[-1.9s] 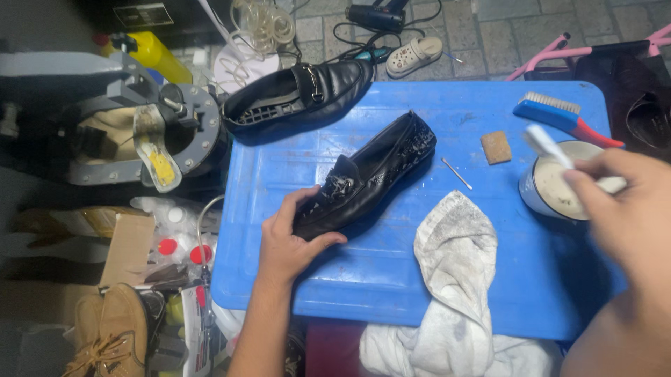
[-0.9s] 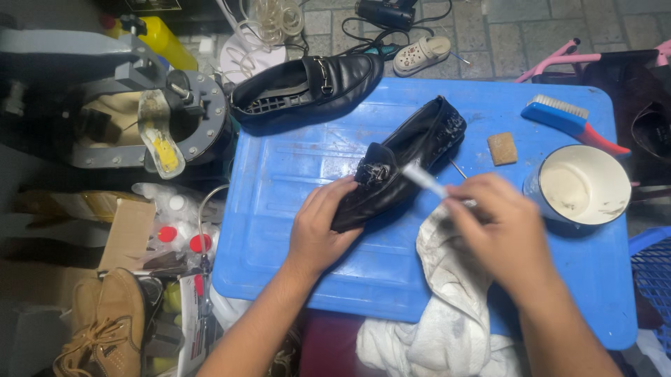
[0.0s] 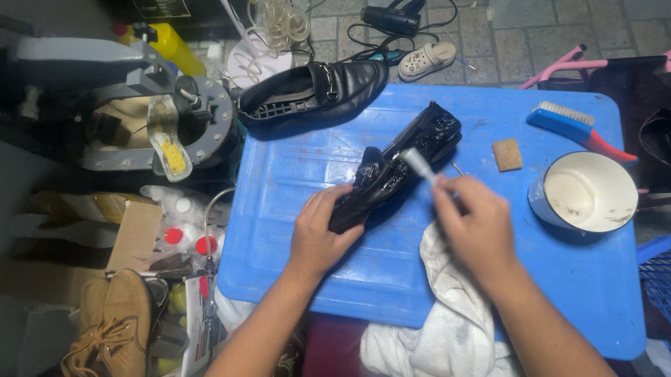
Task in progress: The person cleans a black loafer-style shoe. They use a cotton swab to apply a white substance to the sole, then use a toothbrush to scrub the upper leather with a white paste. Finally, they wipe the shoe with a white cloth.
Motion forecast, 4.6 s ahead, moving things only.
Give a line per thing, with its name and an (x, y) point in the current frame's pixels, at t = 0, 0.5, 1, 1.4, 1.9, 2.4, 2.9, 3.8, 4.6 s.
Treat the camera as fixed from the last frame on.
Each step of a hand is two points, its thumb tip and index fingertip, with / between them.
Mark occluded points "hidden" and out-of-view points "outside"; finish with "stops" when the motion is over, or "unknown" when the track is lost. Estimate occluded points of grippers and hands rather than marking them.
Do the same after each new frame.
black leather loafer with metal buckle: (396, 168) (401, 157) (416, 149) (420, 154) (419, 159) stops
white toothbrush: (438, 186) (429, 206) (451, 206) (448, 209) (435, 221) (439, 222) (427, 223) (420, 223) (411, 217)
left hand: (360, 224)/(348, 188) (363, 212)/(353, 175) (378, 202)/(373, 172) (379, 203)/(380, 180) (384, 206)/(377, 185) (378, 207)/(377, 193) (379, 209)/(378, 194) (379, 203)/(370, 180) (377, 206)/(364, 178)
right hand: (439, 190)/(443, 186) (436, 206)/(440, 200) (449, 210)/(451, 202) (441, 221)/(445, 217) (428, 232)/(430, 222) (441, 235)/(441, 223) (432, 236)/(426, 222) (424, 231)/(426, 221) (414, 225)/(413, 213)

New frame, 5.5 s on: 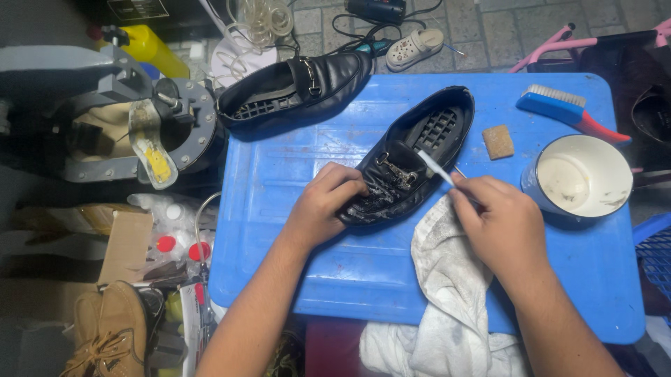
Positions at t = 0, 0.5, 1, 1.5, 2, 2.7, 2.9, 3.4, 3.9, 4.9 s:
black leather loafer with metal buckle: (409, 157) (411, 158) (404, 154) (390, 160) (374, 165) (375, 170) (375, 170) (373, 176) (379, 185) (389, 164)
white toothbrush: (456, 185) (435, 193) (447, 198) (445, 191) (446, 193) (454, 173) (468, 168) (482, 182) (490, 201) (411, 213)
left hand: (362, 205)/(363, 190) (360, 207)/(362, 188) (350, 199)/(346, 182) (334, 199)/(330, 183) (315, 201)/(305, 187) (315, 207)/(306, 192) (315, 208)/(307, 193) (314, 202)/(309, 183) (321, 244)/(327, 161) (350, 227)/(343, 157)
right hand: (455, 193)/(456, 182) (435, 198)/(437, 195) (452, 201)/(453, 193) (441, 203)/(442, 194) (452, 195)/(454, 186) (457, 179)/(460, 169) (466, 172)/(469, 163) (482, 186)/(486, 178) (487, 201)/(490, 196) (421, 228)/(416, 202)

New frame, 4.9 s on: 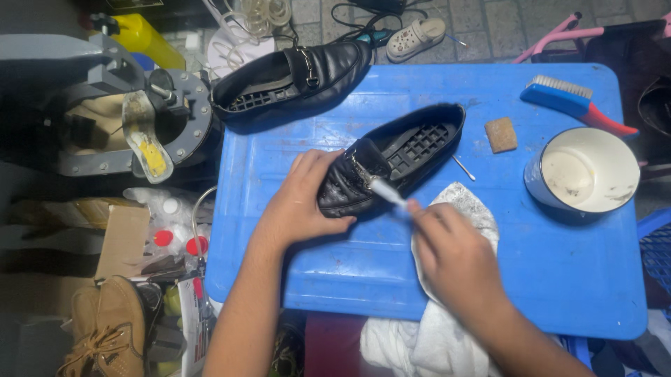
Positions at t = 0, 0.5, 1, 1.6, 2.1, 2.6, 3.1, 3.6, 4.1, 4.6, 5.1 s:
black leather loafer with metal buckle: (390, 160) (391, 162) (393, 161) (395, 164) (394, 164) (394, 167) (394, 171) (396, 168) (352, 191) (362, 203) (372, 198)
white toothbrush: (412, 210) (417, 204) (421, 199) (594, 196) (421, 196) (411, 195) (616, 182) (598, 194) stops
stained white cloth: (451, 285) (451, 285) (451, 285) (451, 285) (451, 285) (451, 285) (451, 285) (460, 275) (476, 256) (434, 276) (405, 275)
left hand: (349, 224)/(343, 152) (350, 226)/(344, 153) (353, 223)/(348, 151) (350, 219)/(347, 153) (352, 225)/(346, 151) (352, 228)/(345, 152) (344, 228)/(347, 153) (362, 232)/(368, 151) (301, 245)/(315, 162) (315, 253)/(329, 177) (337, 252)/(334, 178)
right hand: (422, 226)/(417, 200) (418, 218)/(414, 198) (425, 208)/(424, 193) (605, 196)/(608, 188) (432, 211)/(427, 193) (416, 210)/(412, 194) (625, 199)/(622, 185) (408, 273)/(440, 219) (527, 195)/(520, 186) (417, 218)/(431, 180) (368, 264)/(374, 230)

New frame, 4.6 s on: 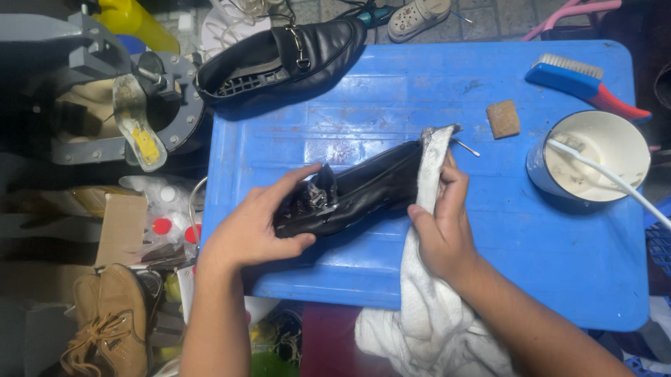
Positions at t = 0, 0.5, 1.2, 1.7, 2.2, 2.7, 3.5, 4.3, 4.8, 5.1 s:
black leather loafer with metal buckle: (354, 192) (365, 186) (361, 165) (368, 158) (370, 156) (361, 162) (368, 147) (379, 144) (362, 176) (361, 177)
stained white cloth: (430, 267) (401, 266) (392, 259) (399, 264) (397, 259) (402, 276) (411, 278) (409, 282) (435, 281) (436, 285)
left hand: (307, 245)/(319, 165) (329, 243)/(325, 166) (342, 230)/(313, 157) (372, 242)/(323, 168) (373, 240)/(320, 167) (321, 254)/(316, 165) (336, 174)/(322, 133) (389, 155)/(385, 157) (377, 173)/(371, 159) (368, 174)/(370, 165)
right hand: (414, 207)/(428, 166) (362, 254)/(367, 220) (369, 251)/(349, 198) (363, 243)/(367, 183) (357, 241)/(349, 180) (374, 270)/(342, 215) (402, 283)/(364, 231) (403, 275)/(368, 234) (410, 238)/(416, 184) (433, 248)/(396, 223)

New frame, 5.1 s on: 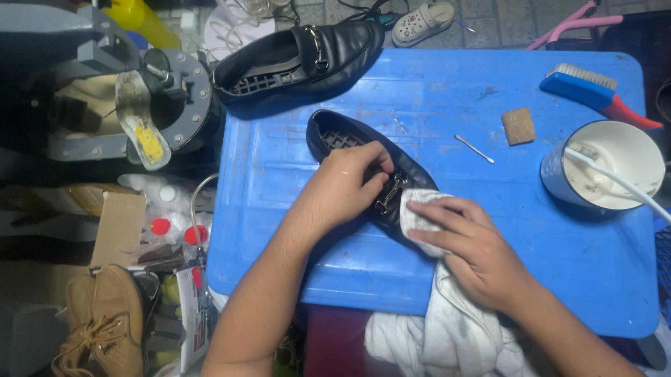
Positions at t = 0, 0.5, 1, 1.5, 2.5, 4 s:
left hand: (385, 175)/(386, 166) (392, 212)/(378, 198) (390, 204)/(390, 191) (374, 174)/(372, 151) (368, 184)/(372, 158) (364, 189)/(372, 160)
right hand: (448, 250)/(411, 225) (418, 259)/(410, 209) (415, 246)/(396, 206) (398, 238)/(387, 183) (424, 241)/(396, 197) (432, 256)/(408, 218)

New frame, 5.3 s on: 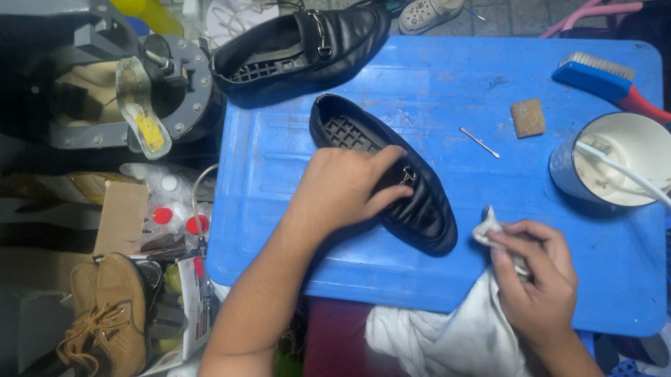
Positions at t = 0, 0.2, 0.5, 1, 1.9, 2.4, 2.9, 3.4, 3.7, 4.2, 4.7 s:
black leather loafer with metal buckle: (386, 174) (385, 175) (391, 175) (398, 189) (392, 222) (376, 230) (390, 204) (383, 183) (375, 181) (372, 182) (373, 199)
stained white cloth: (480, 304) (475, 290) (474, 306) (469, 289) (453, 264) (468, 273) (482, 275) (413, 283) stops
left hand: (409, 191)/(398, 156) (418, 179)/(410, 152) (416, 172)/(420, 147) (406, 161)/(425, 141) (404, 151)/(437, 126) (404, 159)/(445, 147) (359, 125)/(406, 116) (333, 99)/(388, 88) (323, 104)/(387, 92) (316, 103)/(386, 100) (322, 117)/(361, 142)
right hand: (492, 251)/(490, 234) (467, 246)/(467, 223) (449, 281)/(442, 265) (489, 244)/(495, 234) (446, 223)/(437, 178) (462, 218)/(444, 179) (487, 203)/(487, 160) (442, 255)/(454, 201) (423, 262)/(437, 200) (430, 269)/(462, 193) (442, 185)/(453, 105)

